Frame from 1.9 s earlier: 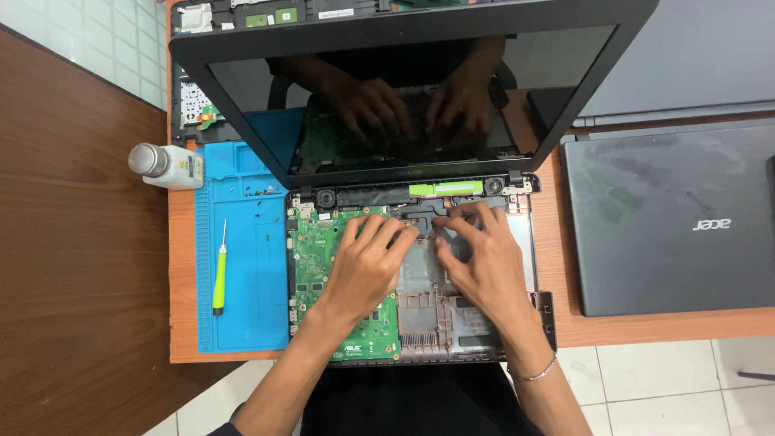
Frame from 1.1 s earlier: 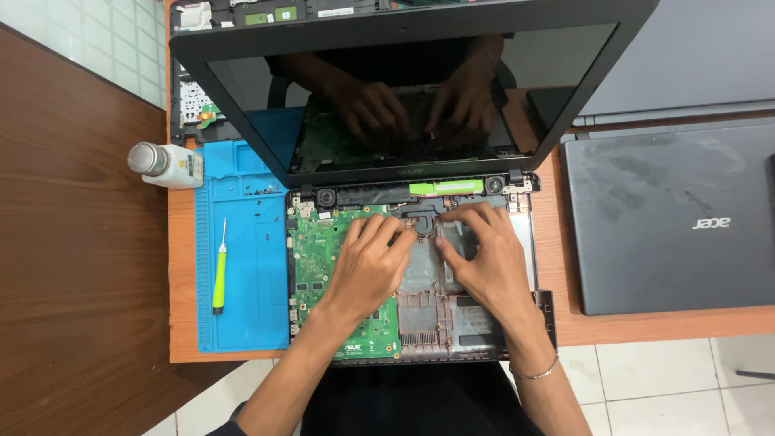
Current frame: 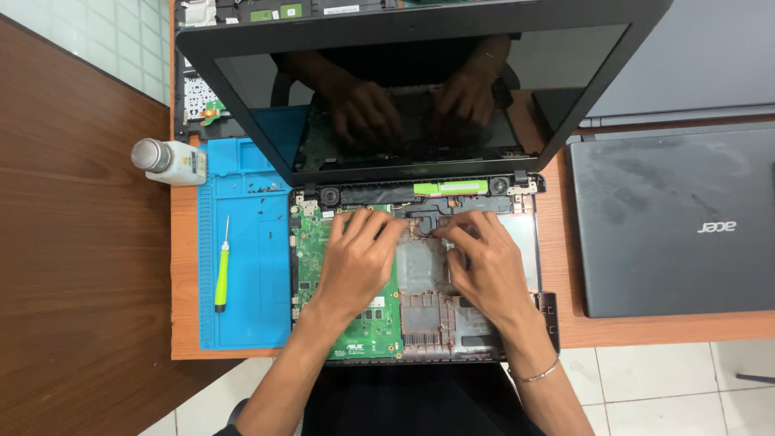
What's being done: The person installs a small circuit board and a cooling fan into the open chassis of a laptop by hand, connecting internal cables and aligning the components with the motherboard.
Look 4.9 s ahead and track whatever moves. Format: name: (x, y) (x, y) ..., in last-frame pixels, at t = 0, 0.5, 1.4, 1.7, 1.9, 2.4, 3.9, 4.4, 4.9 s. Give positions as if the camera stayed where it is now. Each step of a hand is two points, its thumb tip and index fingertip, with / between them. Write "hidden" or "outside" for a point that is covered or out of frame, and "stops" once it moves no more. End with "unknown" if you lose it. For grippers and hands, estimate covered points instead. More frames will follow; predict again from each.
left hand: (393, 239)/(404, 223) (375, 234)/(381, 225) (407, 236)/(403, 230) (406, 239)/(403, 233) (404, 238)/(401, 235) (385, 233)/(386, 228) (340, 262)/(342, 253) stops
right hand: (456, 250)/(440, 236) (436, 260)/(422, 238) (458, 246)/(449, 239) (470, 240)/(462, 234) (467, 242)/(448, 226) (470, 245)/(450, 228) (456, 256)/(429, 237) (447, 253)/(443, 228) (464, 254)/(465, 225)

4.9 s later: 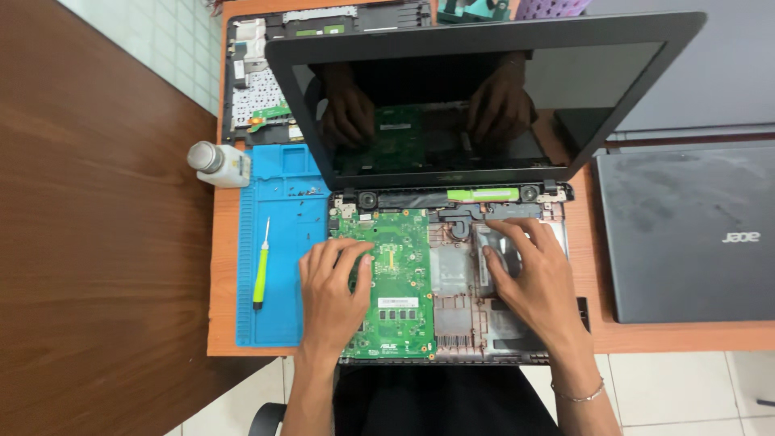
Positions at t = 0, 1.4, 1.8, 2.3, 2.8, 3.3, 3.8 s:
left hand: (367, 259)/(370, 248) (369, 259)/(362, 260) (357, 268)/(346, 273) (352, 267)/(341, 274) (353, 268)/(342, 272) (337, 273)/(326, 277) (334, 275)/(323, 279)
right hand: (488, 250)/(489, 222) (490, 250)/(497, 240) (475, 252)/(489, 248) (474, 250)/(489, 251) (475, 256)/(483, 249) (458, 255)/(468, 249) (450, 254)/(457, 243)

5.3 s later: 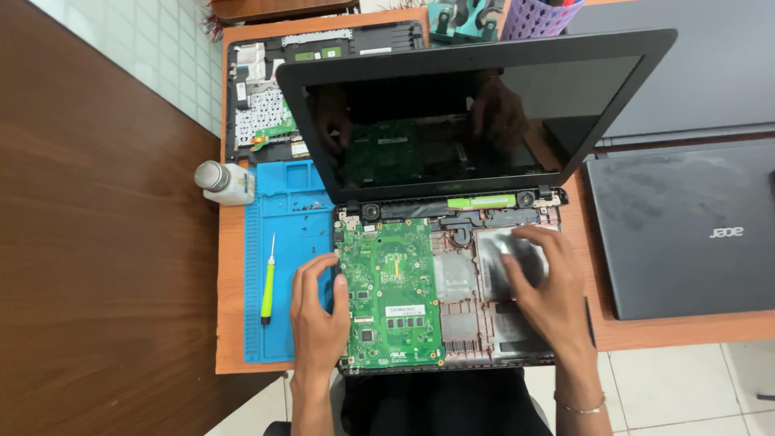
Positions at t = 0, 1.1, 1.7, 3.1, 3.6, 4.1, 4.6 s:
small green L-shaped circuit board: (281, 128) (281, 128) (281, 128) (378, 220) (384, 225) (386, 234) (370, 239)
left hand: (340, 276)/(332, 260) (339, 276)/(334, 259) (343, 283)/(344, 277) (371, 233)/(364, 212) (380, 243)/(377, 227) (377, 251)/(380, 238) (363, 257)/(363, 245)
right hand: (504, 256)/(517, 231) (531, 256)/(556, 214) (477, 276)/(480, 243) (424, 229)/(418, 210) (414, 245)/(405, 204) (411, 250)/(403, 213) (414, 246)/(404, 206)

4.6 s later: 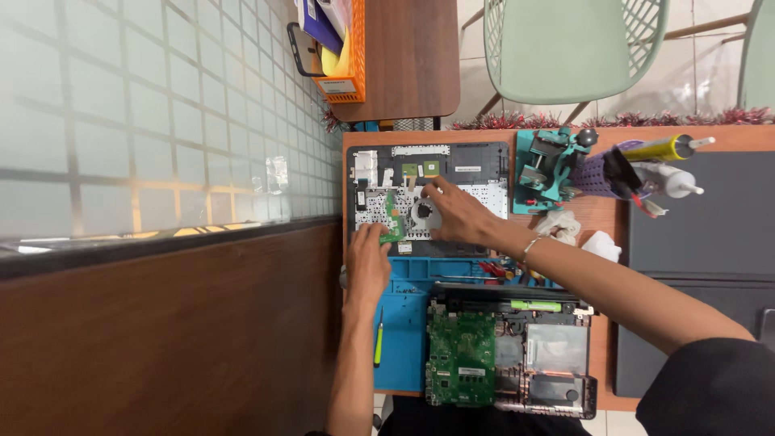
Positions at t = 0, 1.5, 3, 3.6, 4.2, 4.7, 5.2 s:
small green L-shaped circuit board: (394, 225) (371, 280) (322, 272) (327, 261) (401, 244) (481, 233) (545, 241)
silver laptop cooling fan: (425, 214) (459, 273) (412, 255) (418, 249) (418, 250) (412, 245) (412, 245)
left hand: (385, 246)/(385, 233) (367, 302)/(368, 291) (337, 305)/(334, 292) (353, 297)/(351, 283) (392, 296)/(390, 280) (427, 297)/(426, 281) (470, 306)/(470, 284)
right hand: (436, 237)/(427, 196) (459, 299)/(458, 254) (424, 280)/(411, 228) (421, 277)/(416, 226) (424, 276)/(422, 226) (459, 270)/(454, 234) (493, 308)/(489, 257)

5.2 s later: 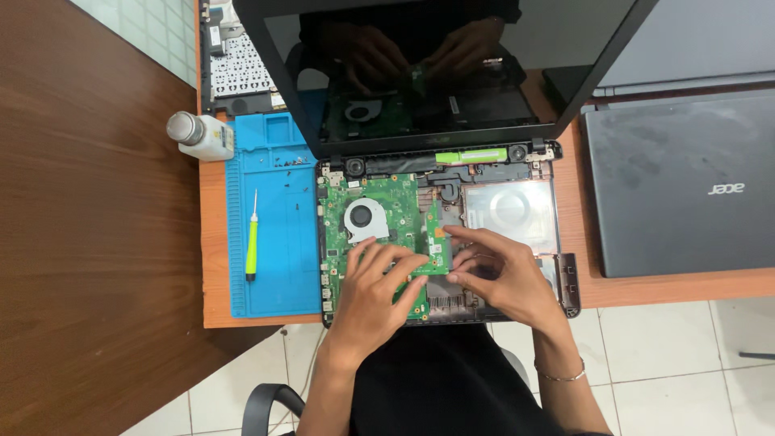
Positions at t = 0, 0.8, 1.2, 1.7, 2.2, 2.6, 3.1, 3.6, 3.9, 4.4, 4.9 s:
small green L-shaped circuit board: (437, 248) (469, 261) (474, 265) (475, 270) stops
left hand: (423, 282)/(423, 259) (432, 306)/(437, 272) (437, 306)/(440, 279) (434, 304)/(440, 282) (436, 307)/(441, 286) (436, 310)/(439, 286) (415, 295)/(419, 280) (416, 296)/(418, 282) (415, 295)/(417, 281) (416, 297)/(421, 282) (413, 287)/(436, 281)
right hand: (447, 282)/(444, 229) (476, 285)/(474, 250) (483, 284)/(480, 248) (485, 292)/(482, 254) (486, 301)/(485, 255) (486, 304)/(485, 261) stops

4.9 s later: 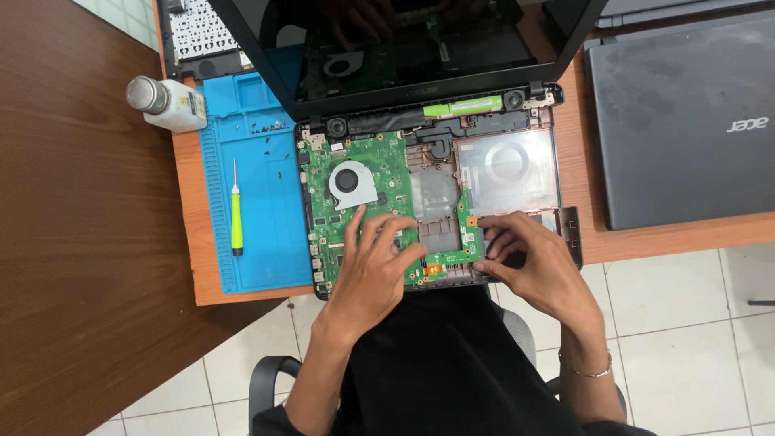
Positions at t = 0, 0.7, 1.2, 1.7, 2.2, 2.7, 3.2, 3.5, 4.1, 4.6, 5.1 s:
left hand: (399, 257)/(422, 250) (406, 247)/(425, 243) (406, 246)/(420, 250) (407, 246)/(420, 249) (408, 247)/(421, 249) (410, 247)/(420, 248) (409, 245)/(419, 250) (411, 244)/(420, 248) (403, 248)/(416, 248) (404, 257)/(417, 255) (408, 260)/(417, 250)

